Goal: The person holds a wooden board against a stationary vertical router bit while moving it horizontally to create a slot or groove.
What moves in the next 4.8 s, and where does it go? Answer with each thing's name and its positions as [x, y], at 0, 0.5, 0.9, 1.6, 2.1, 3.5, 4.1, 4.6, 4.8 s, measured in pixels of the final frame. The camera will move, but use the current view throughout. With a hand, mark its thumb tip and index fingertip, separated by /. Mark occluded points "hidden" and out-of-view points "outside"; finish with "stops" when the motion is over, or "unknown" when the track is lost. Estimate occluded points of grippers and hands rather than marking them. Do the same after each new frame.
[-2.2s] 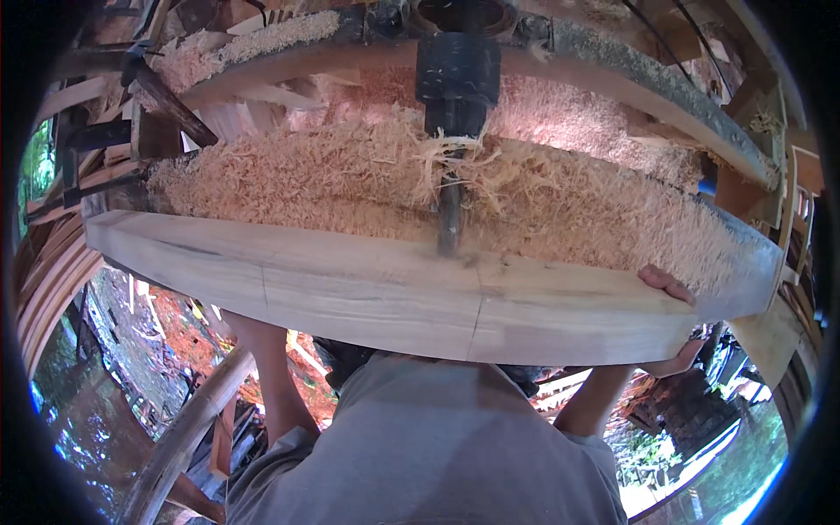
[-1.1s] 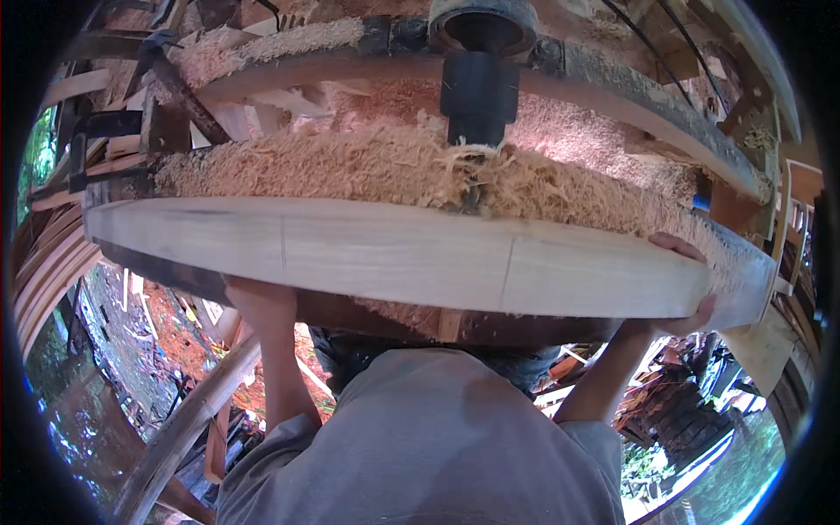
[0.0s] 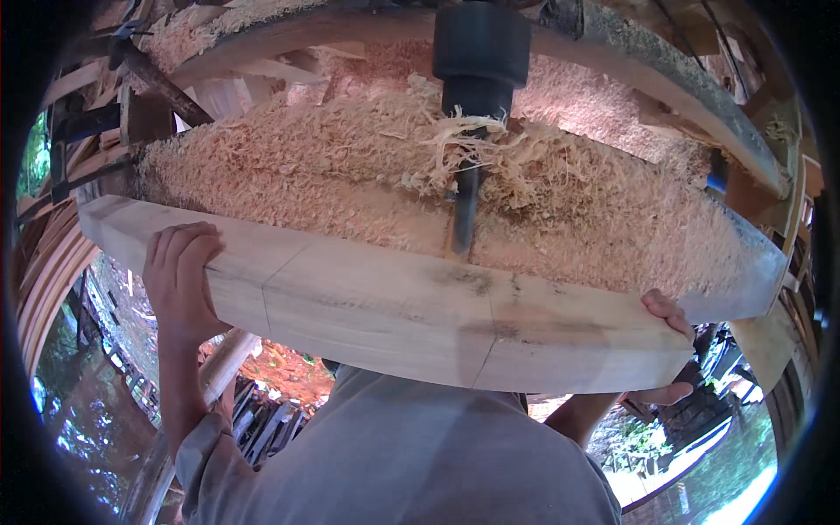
pale wooden board with pencil marks: [394, 312] [392, 254] [391, 249] [369, 257] [375, 248] [382, 247] [403, 317] [407, 305] [407, 301]
left hand: [252, 285]/[213, 239] [255, 254]/[204, 197] [240, 247]/[201, 203] [231, 241]/[191, 194] [236, 248]/[191, 193] [240, 249]/[192, 188] [255, 285]/[221, 240] [253, 281]/[216, 243] [255, 276]/[215, 239]
right hand: [683, 387]/[671, 318] [716, 324]/[695, 252] [708, 321]/[685, 254] [703, 332]/[681, 257] [708, 326]/[684, 254] [711, 329]/[687, 257] [690, 379]/[680, 315] [704, 371]/[694, 301] [702, 374]/[692, 300]

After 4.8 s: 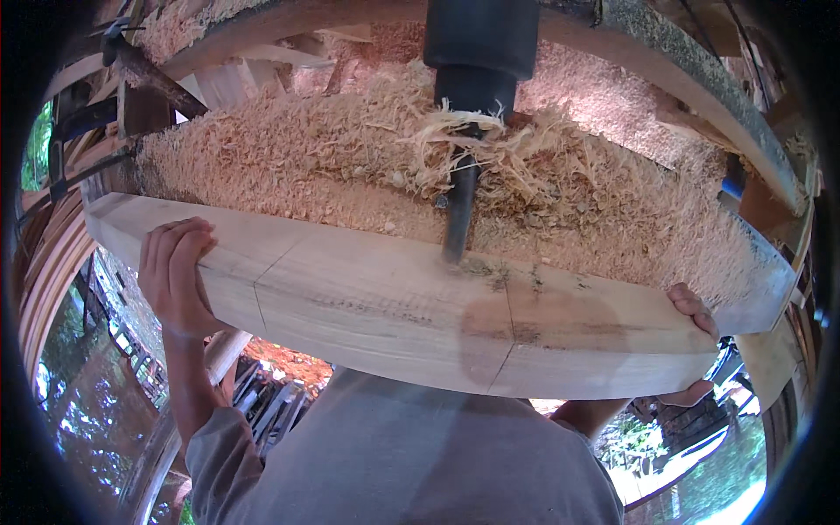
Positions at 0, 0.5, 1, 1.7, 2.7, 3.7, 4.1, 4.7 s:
pale wooden board with pencil marks: [394, 307] [397, 301] [403, 280] [411, 257] [418, 311] [427, 266] [428, 281] [431, 317]
left hand: [245, 270]/[204, 232] [244, 259]/[203, 225] [244, 248]/[200, 209] [245, 245]/[200, 199] [237, 259]/[212, 224] [260, 247]/[203, 198] [261, 255]/[213, 210] [233, 257]/[171, 257]
right hand: [703, 397]/[703, 319] [706, 388]/[707, 313] [715, 369]/[713, 289] [727, 340]/[718, 264] [709, 386]/[712, 315] [730, 348]/[728, 267] [713, 357]/[706, 289] [707, 395]/[712, 322]

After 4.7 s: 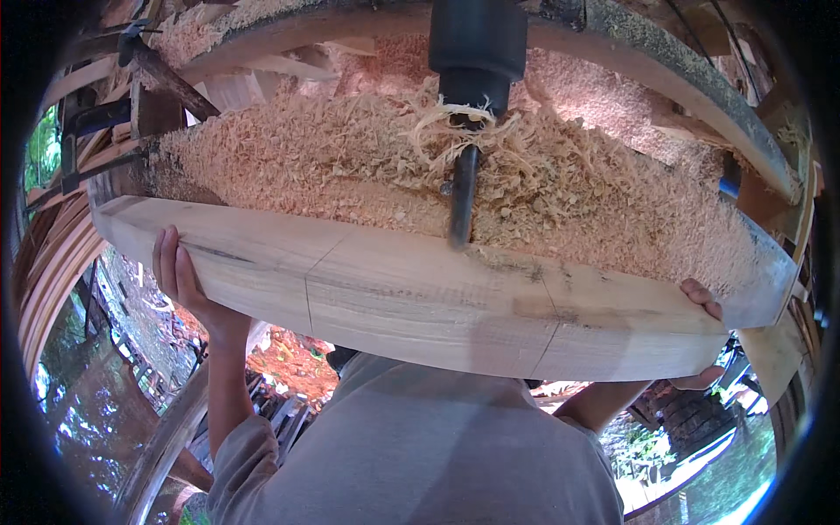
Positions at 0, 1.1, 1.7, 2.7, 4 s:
pale wooden board with pencil marks: [440, 303] [446, 274] [462, 246] [465, 307] [479, 255]
left hand: [244, 255]/[184, 250] [233, 227]/[176, 223] [227, 208]/[178, 193] [274, 253]/[188, 249] [252, 214]/[178, 211]
right hand: [713, 381]/[712, 307] [728, 353]/[724, 280] [728, 319]/[715, 251] [722, 376]/[721, 305] [740, 325]/[729, 253]

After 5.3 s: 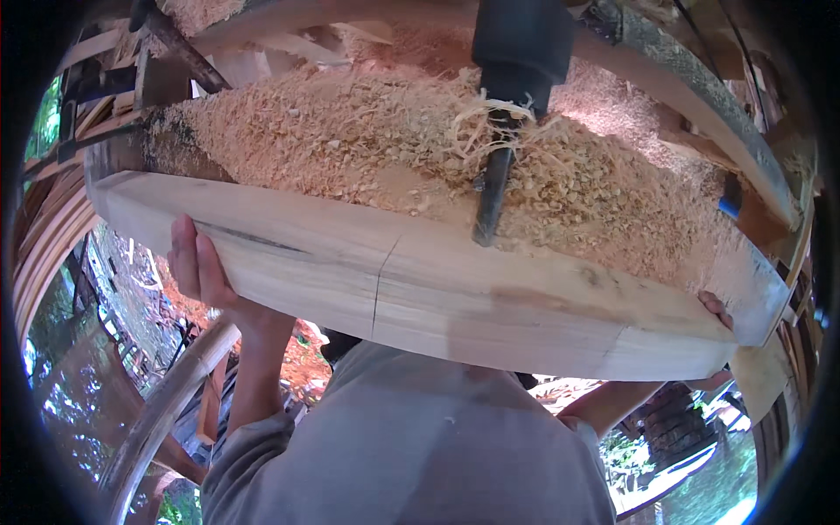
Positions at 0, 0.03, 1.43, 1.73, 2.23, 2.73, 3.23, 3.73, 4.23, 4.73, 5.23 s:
pale wooden board with pencil marks: [514, 311] [514, 310] [503, 320] [516, 323] [526, 314] [538, 297] [549, 277] [517, 325] [537, 324] [556, 252] [574, 211]
left hand: [299, 240]/[205, 233] [297, 239]/[203, 233] [292, 234]/[200, 222] [301, 244]/[209, 238] [324, 239]/[211, 234] [320, 231]/[215, 233] [319, 209]/[209, 208] [308, 246]/[217, 241] [322, 246]/[223, 247] [345, 227]/[230, 223] [367, 203]/[230, 189]
right hand: [722, 383]/[728, 318] [722, 382]/[726, 317] [706, 399]/[708, 340] [714, 396]/[716, 337] [724, 384]/[728, 322] [735, 374]/[737, 301] [747, 358]/[745, 281] [712, 395]/[714, 339] [722, 391]/[723, 330] [742, 340]/[744, 281] [755, 315]/[756, 260]

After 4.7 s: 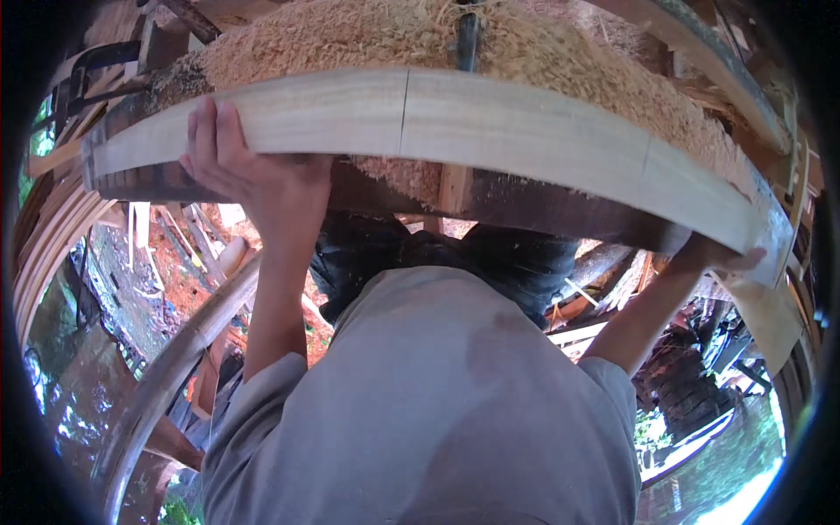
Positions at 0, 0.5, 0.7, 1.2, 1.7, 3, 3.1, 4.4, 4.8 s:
pale wooden board with pencil marks: [546, 138] [553, 92] [550, 82] [538, 175] [558, 203] [574, 163] [577, 156] [582, 199] [583, 194]
left hand: [338, 124]/[232, 98] [359, 107]/[236, 71] [361, 99]/[234, 64] [348, 151]/[240, 110] [337, 164]/[238, 146] [343, 116]/[248, 97] [349, 107]/[252, 81] [338, 173]/[258, 166] [341, 167]/[258, 159]
right hand: [755, 256]/[745, 198] [763, 224]/[752, 172] [764, 213]/[752, 163] [735, 275]/[729, 227] [748, 304]/[740, 236] [762, 270]/[747, 196] [763, 267]/[746, 190] [764, 284]/[753, 220] [767, 278]/[752, 209]

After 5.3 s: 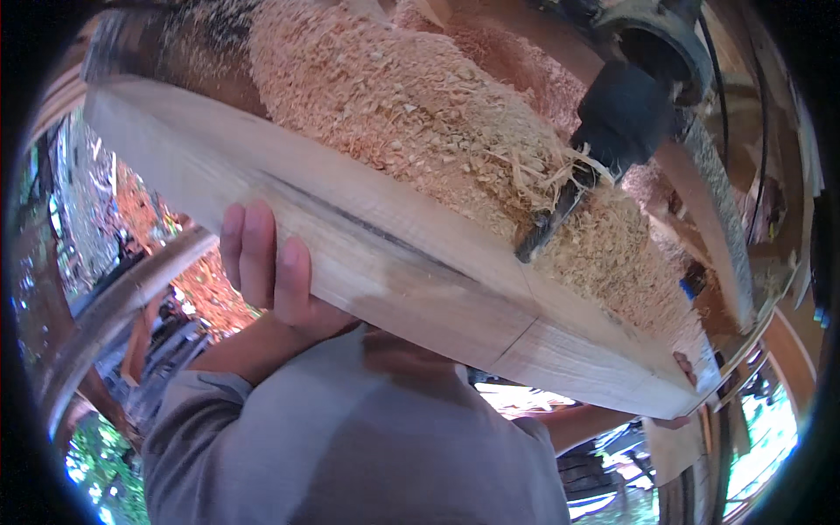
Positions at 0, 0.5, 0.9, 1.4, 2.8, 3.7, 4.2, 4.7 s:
pale wooden board with pencil marks: [577, 350] [599, 337] [598, 325] [589, 328] [512, 335] [530, 281] [491, 311] [513, 278]
left hand: [390, 261]/[293, 227] [396, 246]/[309, 226] [398, 264]/[302, 219] [392, 204]/[304, 180] [274, 182]/[265, 97] [263, 138]/[250, 52] [251, 145]/[234, 65] [240, 124]/[231, 56]
right hand: [680, 424]/[692, 377] [695, 412]/[700, 360] [694, 408]/[704, 357] [684, 416]/[697, 366] [640, 415]/[648, 381] [656, 399]/[665, 362] [642, 407]/[649, 375] [652, 400]/[660, 359]

